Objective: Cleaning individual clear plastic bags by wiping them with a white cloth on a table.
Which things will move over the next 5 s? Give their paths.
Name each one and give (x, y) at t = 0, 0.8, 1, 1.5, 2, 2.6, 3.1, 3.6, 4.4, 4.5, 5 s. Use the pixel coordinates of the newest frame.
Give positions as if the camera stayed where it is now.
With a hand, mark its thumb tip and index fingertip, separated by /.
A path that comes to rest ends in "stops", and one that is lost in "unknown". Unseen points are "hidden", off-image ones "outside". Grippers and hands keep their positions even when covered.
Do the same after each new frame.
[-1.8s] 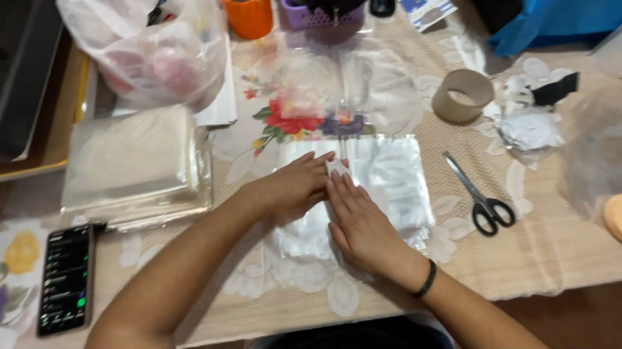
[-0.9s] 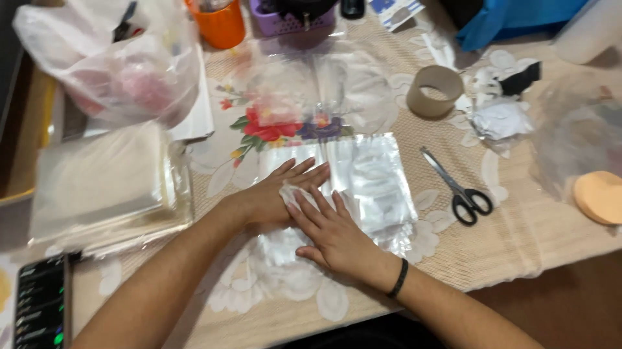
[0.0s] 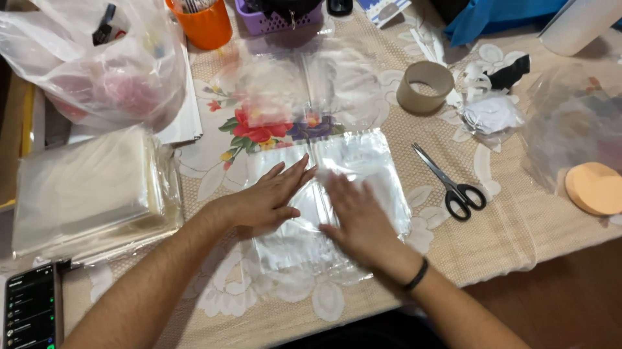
white cloth: (364, 191) (420, 193) (420, 195) (418, 198) (465, 185) (450, 183) (312, 74) (258, 68) (207, 112) (215, 95) (291, 66)
clear plastic bag: (326, 199) (326, 199) (326, 199) (323, 197) (297, 102) (313, 89) (307, 85) stops
left hand: (304, 212)/(309, 159) (268, 291)/(289, 262) (271, 280)/(292, 261) (282, 246)/(280, 241) (305, 65)/(305, 55) (255, 63)/(251, 48) (345, 149)/(327, 121) (342, 149)/(326, 116) (337, 144)/(320, 119) (340, 146)/(323, 121) (279, 113)/(278, 90)
right hand: (313, 229)/(322, 183) (439, 198)/(428, 182) (437, 199)/(429, 185) (436, 202)/(426, 187) (474, 204)/(498, 186) (458, 195)/(465, 183) (338, 79)/(324, 75) (247, 85)/(243, 75) (227, 135)/(211, 121) (236, 131)/(218, 104) (313, 91)/(293, 67)

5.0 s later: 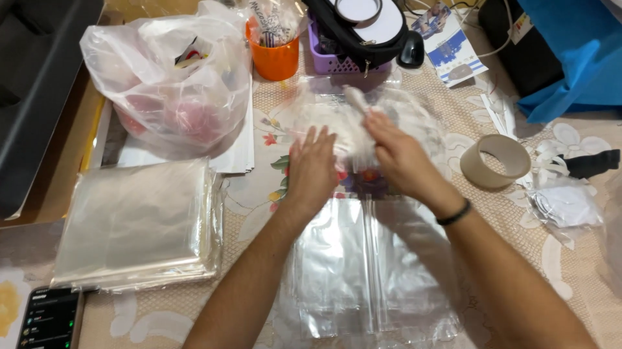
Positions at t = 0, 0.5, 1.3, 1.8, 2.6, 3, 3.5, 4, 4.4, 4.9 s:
white cloth: (360, 121) (306, 131) (428, 112) (383, 108) (445, 146) (473, 289) (446, 273) (345, 247) (403, 250) (465, 205)
left hand: (334, 162)/(336, 138) (324, 168)/(331, 149) (328, 164)/(327, 143) (330, 162)/(326, 142) (345, 155)/(335, 139) (383, 238)/(380, 199) (376, 233)/(379, 205) (348, 286)/(346, 236) (355, 290)/(337, 234) (374, 307)/(367, 250)
right hand: (377, 150)/(361, 122) (312, 138)/(305, 122) (423, 99)/(420, 103) (391, 139)/(387, 118) (437, 189)/(443, 152) (446, 342)/(490, 290) (375, 312)/(412, 252) (340, 278)/(350, 242) (342, 258)/(356, 217) (481, 217)/(465, 211)

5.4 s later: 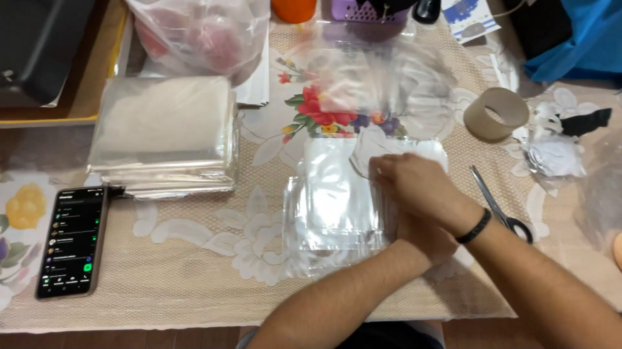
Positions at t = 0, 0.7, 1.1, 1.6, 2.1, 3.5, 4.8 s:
white cloth: (369, 150) (304, 178) (289, 149) (452, 246) (453, 247) (495, 218) (429, 77)
clear plastic bag: (371, 197) (371, 197) (371, 197) (371, 197) (373, 193) (385, 189) (380, 88)
left hand: (463, 230)/(446, 189) (453, 218)/(421, 171) (462, 234)/(445, 201) (328, 247)/(351, 224) (315, 236)/(325, 238) (330, 226)/(349, 220) (329, 53)/(332, 36)
right hand: (378, 184)/(371, 168) (276, 193)/(294, 159) (322, 158)/(293, 129) (428, 244)/(425, 218) (447, 239)/(436, 226) (478, 206)/(467, 197) (441, 61)/(447, 54)

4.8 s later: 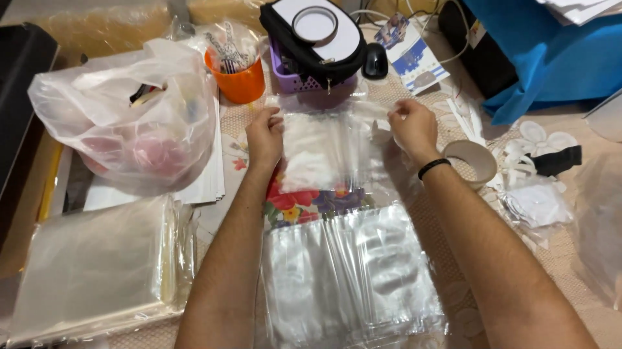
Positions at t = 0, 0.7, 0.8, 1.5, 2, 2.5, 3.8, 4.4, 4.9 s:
white cloth: (384, 131) (275, 141) (292, 136) (364, 115) (386, 139) (357, 88) (477, 176) (298, 276) (436, 264)
left hand: (279, 125)/(279, 109) (289, 176)/(292, 158) (291, 173)/(290, 153) (291, 175)/(288, 152) (291, 176)/(287, 152) (373, 193)/(370, 191) (389, 132)/(373, 98) (298, 331)/(281, 299) (298, 330)/(291, 266)
right hand: (391, 115)/(396, 106) (284, 160)/(281, 141) (288, 161)/(294, 136) (368, 133)/(374, 119) (350, 145)/(362, 125) (363, 86)/(364, 75) (504, 196)/(502, 173) (281, 312)/(276, 269) (401, 268)/(410, 235)

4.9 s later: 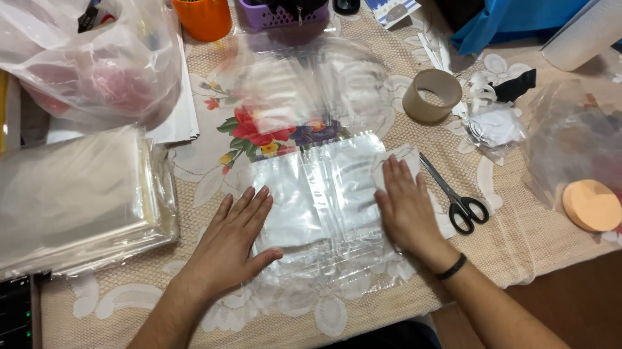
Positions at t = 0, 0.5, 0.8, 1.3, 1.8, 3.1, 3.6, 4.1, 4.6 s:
white cloth: (408, 184) (312, 189) (311, 185) (245, 196) (297, 347) (395, 249) (418, 255) (428, 250) (432, 248)
left hand: (283, 252)/(272, 196) (405, 213)/(394, 182) (386, 212)/(388, 187) (373, 206)/(378, 176) (399, 194)/(390, 145) (301, 264)/(281, 259) (296, 268)/(295, 262) (279, 302)/(290, 275) (286, 281)/(273, 292)
right hand: (376, 189)/(385, 162) (295, 212)/(313, 184) (294, 201)/(315, 166) (219, 209)/(235, 172) (247, 323)/(251, 313) (385, 265)/(380, 228) (333, 274)/(339, 244) (350, 254)/(355, 250) (355, 258)/(356, 238)

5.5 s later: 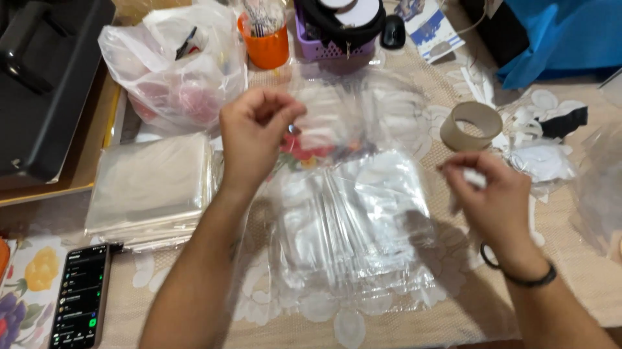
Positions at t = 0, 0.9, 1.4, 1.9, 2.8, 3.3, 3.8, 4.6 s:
white cloth: (468, 184) (452, 107) (518, 88) (499, 109) (467, 143) (336, 90) (322, 110) (414, 93)
clear plastic bag: (355, 179) (362, 106) (358, 99) (361, 100) (362, 112) (356, 107) stops
left hand: (303, 105)/(295, 107) (335, 54)/(339, 58) (337, 59)/(335, 61) (373, 36)/(371, 36) (319, 83)/(315, 81) (316, 119)/(317, 101) (317, 122)/(318, 104) (317, 126)/(313, 104)
right hand: (445, 168)/(445, 165) (437, 94)/(450, 70) (525, 98)/(542, 45) (500, 89)/(494, 88) (479, 130)/(476, 107) (332, 80)/(357, 55) (321, 117)/(311, 96) (384, 91)/(398, 77)

